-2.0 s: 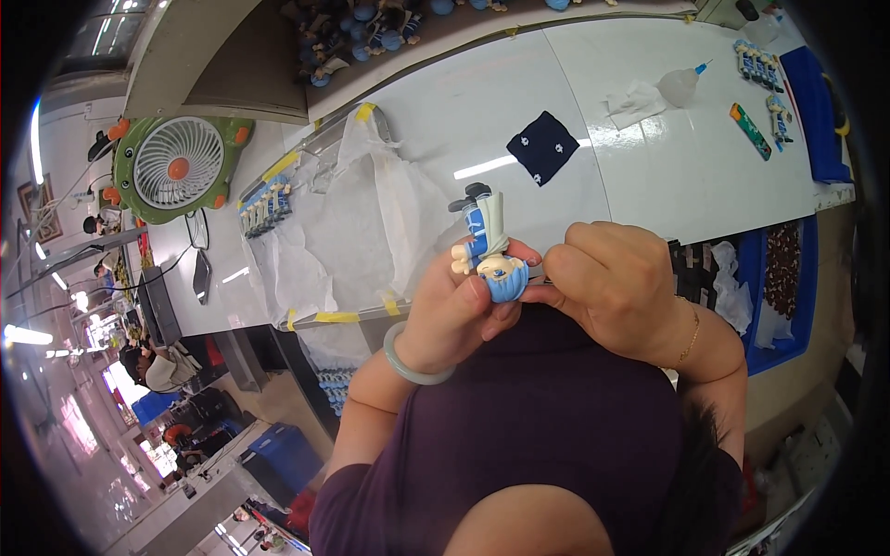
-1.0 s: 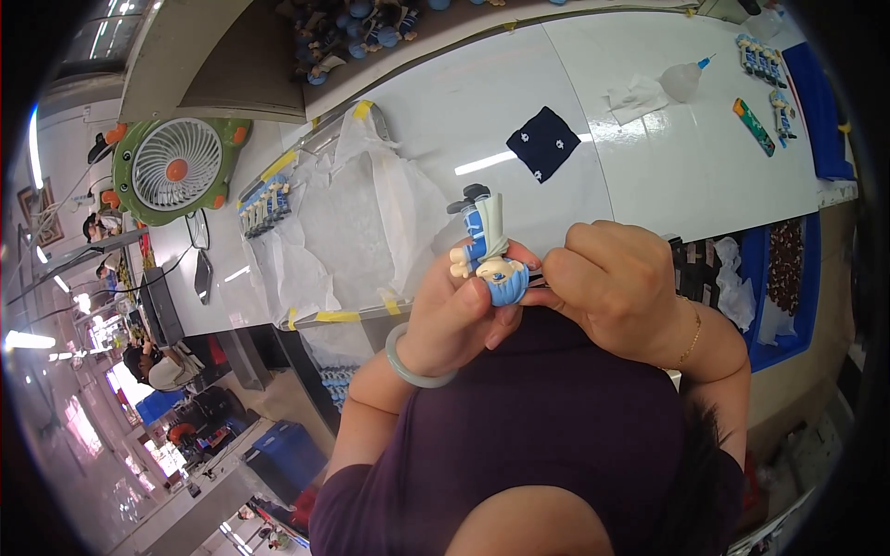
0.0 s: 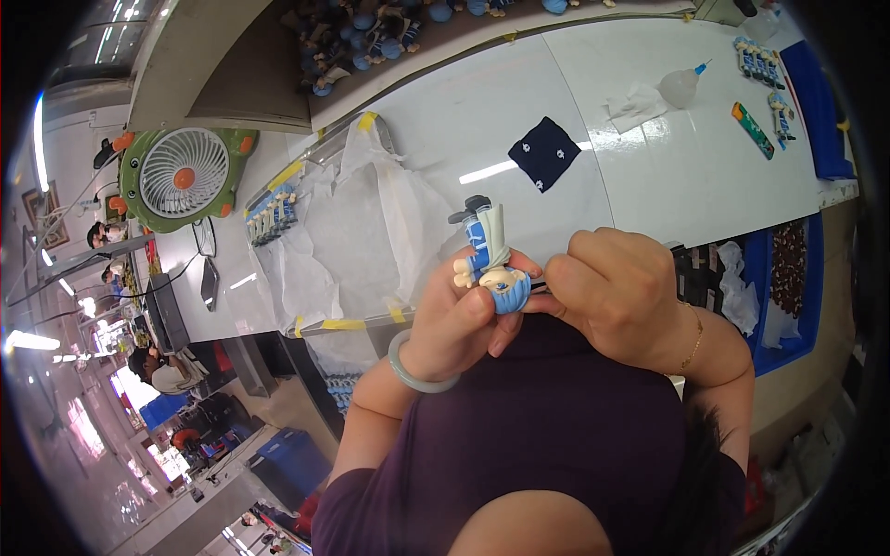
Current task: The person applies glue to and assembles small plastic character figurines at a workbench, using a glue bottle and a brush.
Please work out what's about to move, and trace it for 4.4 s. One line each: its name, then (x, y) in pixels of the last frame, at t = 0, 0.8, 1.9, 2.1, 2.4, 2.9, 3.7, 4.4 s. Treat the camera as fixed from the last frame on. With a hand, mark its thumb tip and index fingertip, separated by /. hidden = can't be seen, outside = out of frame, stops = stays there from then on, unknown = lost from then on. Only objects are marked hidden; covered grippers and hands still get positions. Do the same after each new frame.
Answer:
blue-haired figurine: (492, 259) (488, 255) (485, 258) (482, 257) (483, 259) (450, 232) (463, 235) (505, 225)
red-handled brush: hidden hidden hidden hidden hidden hidden (781, 77) (616, 283)
left hand: (477, 296)/(530, 269) (473, 291)/(529, 263) (472, 295)/(519, 261) (470, 296)/(522, 266) (466, 292)/(517, 261) (427, 253)/(478, 238) (438, 258)/(482, 237) (494, 249)/(534, 226)
right hand: (532, 299)/(571, 290) (531, 299)/(570, 290) (532, 299)/(562, 289) (525, 302)/(576, 292) (523, 301)/(573, 290) (589, 243)/(615, 225) (799, 97)/(795, 98) (679, 312)/(637, 280)

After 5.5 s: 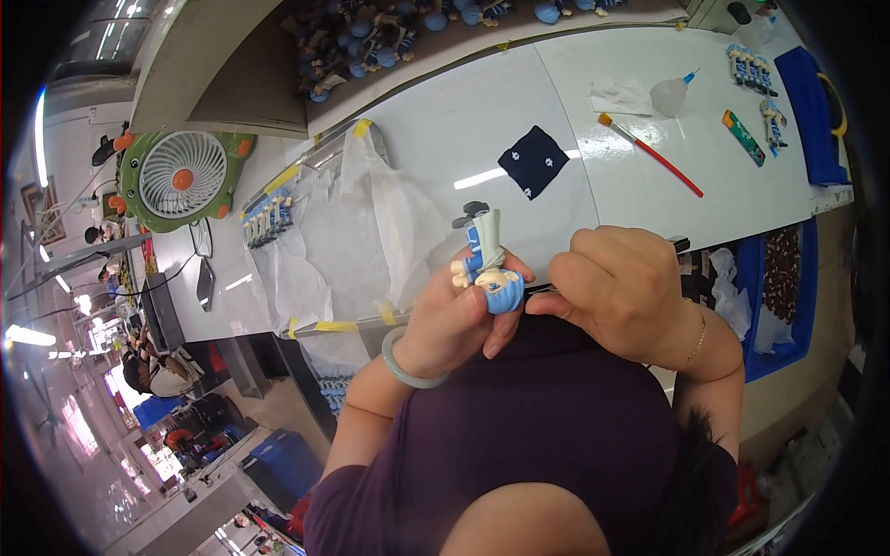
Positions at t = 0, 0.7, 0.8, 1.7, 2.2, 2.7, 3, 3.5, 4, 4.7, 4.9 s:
blue-haired figurine: (489, 261) (491, 260) (488, 258) (433, 233) (434, 238) (494, 251) (491, 260) (506, 271) (495, 252) (776, 132) (762, 110)
black craft knife: (609, 267) (609, 271) (612, 269) hidden (818, 188) (651, 246) (596, 255) (615, 267) (613, 247) (789, 156) (776, 168)
small piece of yellow tape: hidden hidden hidden hidden (835, 161) (601, 264) (545, 271) (548, 273) hidden hidden hidden
left hand: (470, 293)/(524, 274) (483, 290)/(525, 273) (480, 289)/(521, 271) (430, 252)/(474, 245) (433, 256)/(476, 241) (518, 279)/(527, 220) (518, 290)/(520, 228) (536, 305)/(538, 234) (523, 289)/(537, 241) (554, 291)/(579, 263) (526, 289)/(552, 266)

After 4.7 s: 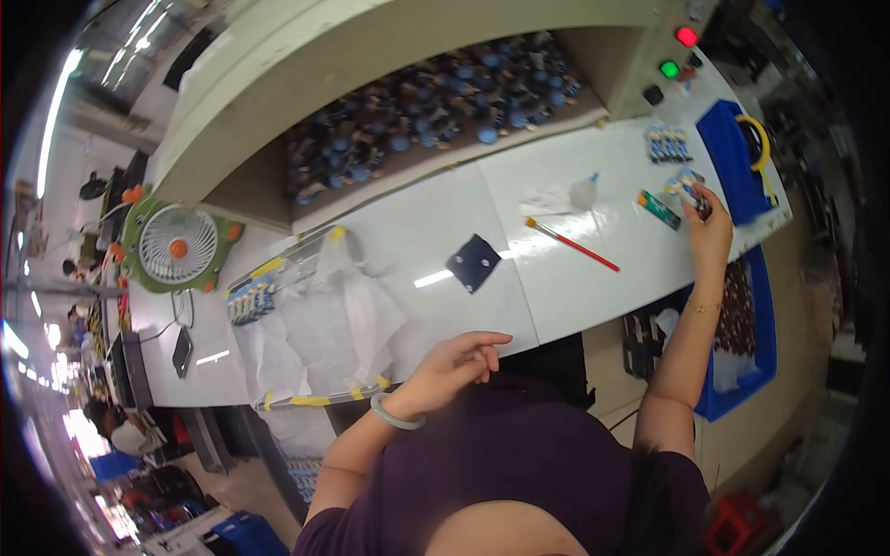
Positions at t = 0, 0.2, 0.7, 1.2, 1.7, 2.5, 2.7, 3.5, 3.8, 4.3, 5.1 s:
blue-haired figurine: (688, 192) (675, 176) (650, 185) stops
black craft knife: (702, 208) (688, 224) (646, 267) (646, 259) stops
blue-haired figurine: hidden hidden hidden hidden (419, 264) (466, 367) (462, 372) (450, 370) (426, 366) (421, 381) (427, 376)
glue bottle with blue nozzle: (584, 193) (584, 193) (584, 193) (584, 193) (584, 193) (584, 193) (584, 193) (584, 193) (584, 193) (585, 191) (502, 310)
left hand: (486, 365)/(506, 341) (463, 365)/(483, 346) (381, 113)/(374, 112) (385, 88)/(370, 62) (428, 304)/(400, 223) (454, 366)/(463, 329) (447, 368)/(460, 339) (432, 366)/(459, 330) (412, 343)/(448, 340) (411, 354)/(446, 365) (417, 359)/(450, 359)
right hand: (685, 208)/(693, 190) (678, 190)/(688, 172) (619, 257)/(625, 247) (621, 255)/(629, 232) (580, 298)/(591, 280) (473, 403)/(472, 380) (474, 409)/(469, 385) (475, 403)/(451, 406) (539, 344)/(529, 319) (584, 191)/(596, 164) (503, 326)/(490, 296)

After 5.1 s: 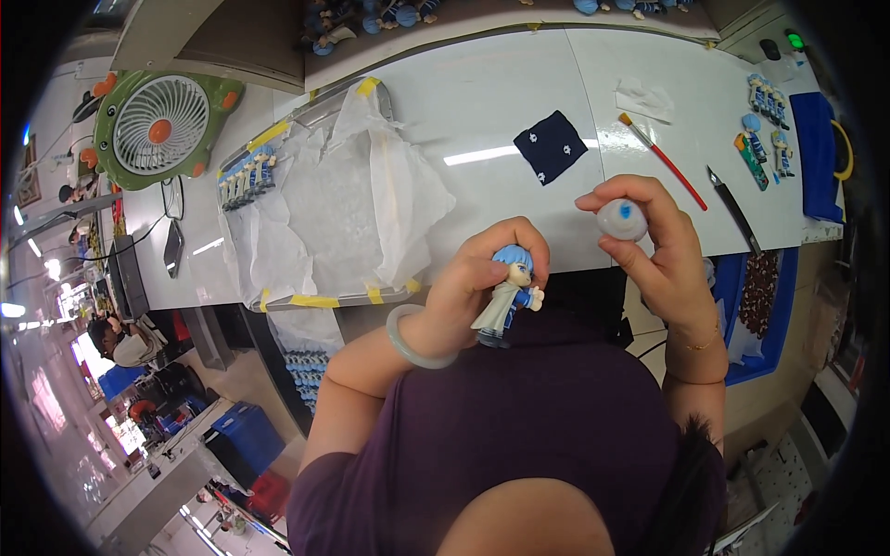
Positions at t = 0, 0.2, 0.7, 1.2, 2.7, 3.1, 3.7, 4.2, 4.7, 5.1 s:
blue-haired figurine: (505, 295) (503, 295) (498, 291) (496, 291) (510, 291) (511, 292) (546, 282) (528, 295) (519, 301) (497, 309)
glue bottle with blue nozzle: (622, 220) (607, 230) (606, 244) (603, 252) (712, 125) (702, 136) (622, 229) (618, 241) (619, 247) (618, 256)
left hand: (497, 268)/(538, 273) (499, 268)/(538, 275) (490, 242)/(530, 265) (486, 236)/(528, 260) (498, 229)/(540, 239) (494, 231)/(536, 227) (515, 252)/(540, 234) (523, 314)/(533, 240) (488, 287)/(519, 247) (486, 267)/(525, 263)
right hand: (610, 241)/(604, 195) (596, 248)/(590, 207) (635, 241)/(617, 211) (627, 256)/(612, 226) (697, 130)/(707, 110) (688, 140)/(694, 115) (609, 252)/(597, 210) (602, 267)/(597, 224) (601, 278)/(597, 230) (600, 284)/(597, 234)

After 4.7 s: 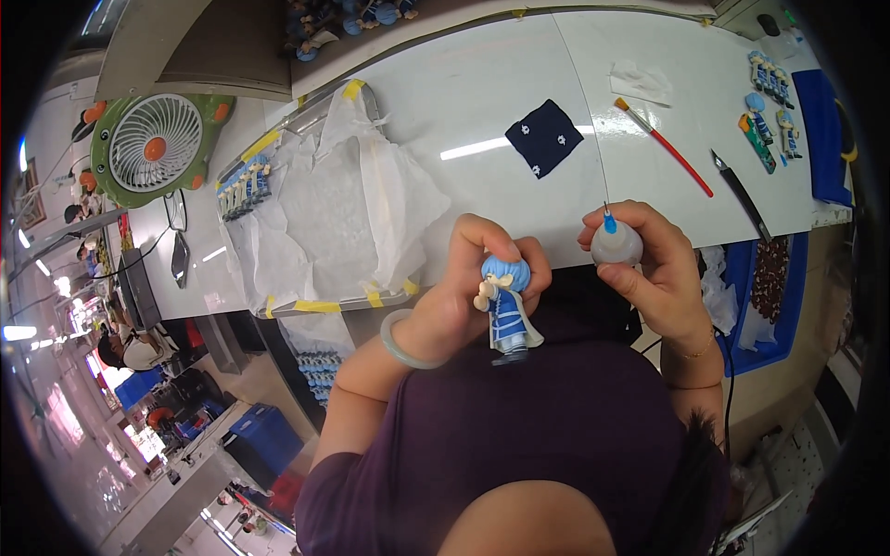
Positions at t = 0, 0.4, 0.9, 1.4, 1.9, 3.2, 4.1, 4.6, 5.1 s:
blue-haired figurine: (506, 307) (484, 316) (482, 303) (507, 334) (508, 329) (485, 312) (498, 311) (498, 312) (526, 312)
glue bottle with blue nozzle: (616, 243) (615, 253) (611, 250) (626, 276) (646, 256) (613, 275) (624, 289) (733, 111) (730, 106)
left hand: (471, 295)/(506, 249) (470, 274)/(514, 266) (451, 258)/(492, 244) (467, 321)/(491, 264) (493, 367)/(491, 277) (449, 273)/(493, 258) (460, 275)/(499, 254) (450, 275)/(495, 256) (492, 312)/(496, 264)
right hand: (599, 276)/(593, 225) (598, 282)/(592, 231) (620, 259)/(613, 215) (652, 266)/(634, 240) (647, 252)/(651, 217) (655, 275)/(623, 262) (616, 310)/(624, 292) (723, 117)/(734, 96) (706, 198)/(720, 162)

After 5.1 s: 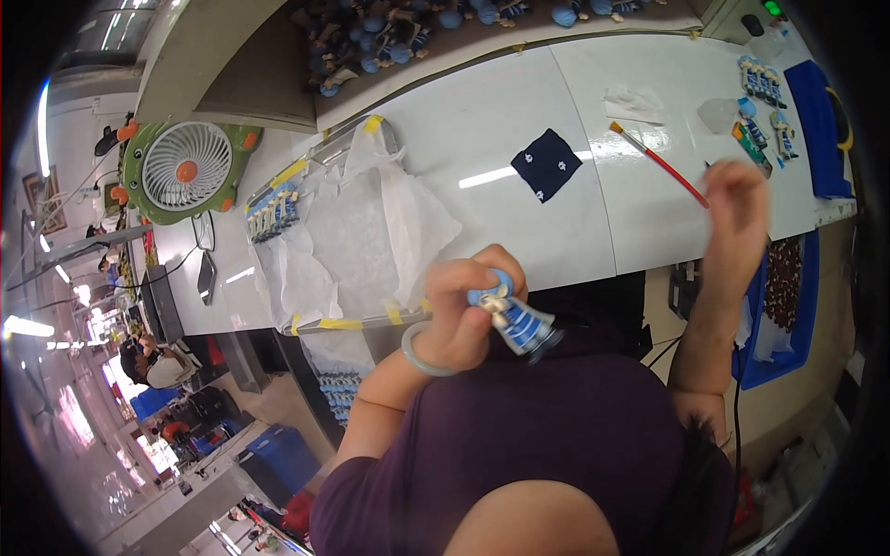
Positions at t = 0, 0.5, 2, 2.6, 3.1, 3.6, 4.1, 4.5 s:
blue-haired figurine: (512, 314) (532, 311) (504, 268) (300, 193) (297, 199) (301, 190) stops
left hand: (490, 320)/(492, 279) (500, 307)/(530, 271) (502, 291)/(492, 233) (318, 197)/(294, 177) (310, 219)/(289, 184) outside outside (543, 245)/(548, 201)
right hand: (691, 209)/(705, 173) (536, 329)/(533, 305) (498, 314)/(518, 263) (600, 220)/(605, 179) (603, 210)/(606, 183) (603, 221)/(605, 204) (617, 209)/(618, 187) (566, 285)/(582, 235)

